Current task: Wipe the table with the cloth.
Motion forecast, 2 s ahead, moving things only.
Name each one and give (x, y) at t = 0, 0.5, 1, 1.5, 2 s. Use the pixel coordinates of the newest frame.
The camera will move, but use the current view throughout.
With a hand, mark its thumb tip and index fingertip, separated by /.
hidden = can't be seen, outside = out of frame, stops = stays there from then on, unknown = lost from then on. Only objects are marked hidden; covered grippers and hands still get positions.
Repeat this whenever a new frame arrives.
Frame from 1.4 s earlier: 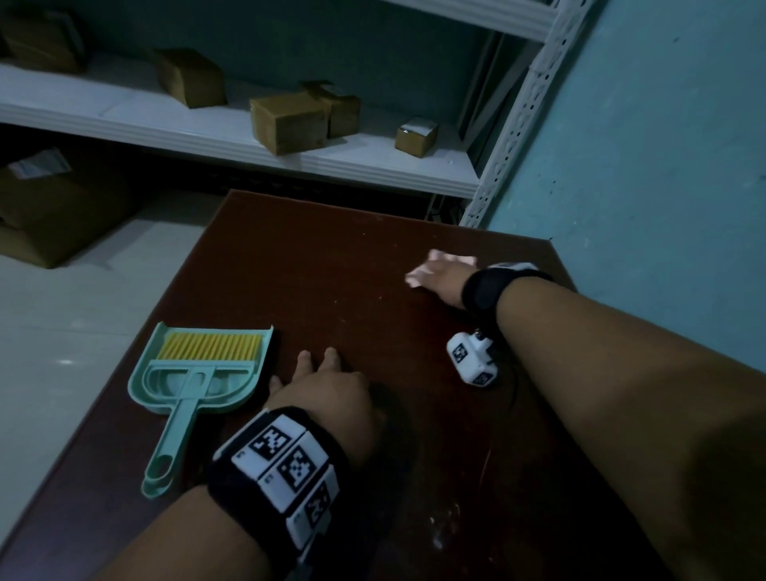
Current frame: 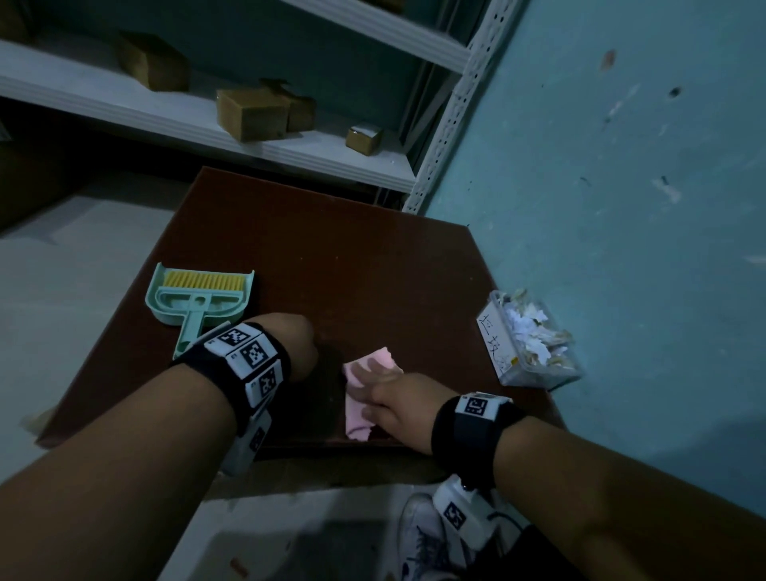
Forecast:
pink cloth: (369, 391) (429, 319) (361, 337) (431, 384) (492, 397)
left hand: (309, 350)/(304, 358) (316, 350)/(306, 357) (315, 347)/(305, 352) (360, 356)/(350, 346) (390, 375)/(378, 364)
right hand: (367, 403)/(344, 381) (422, 331)/(417, 327) (372, 353)/(353, 322) (430, 405)/(423, 369) (478, 403)/(506, 395)

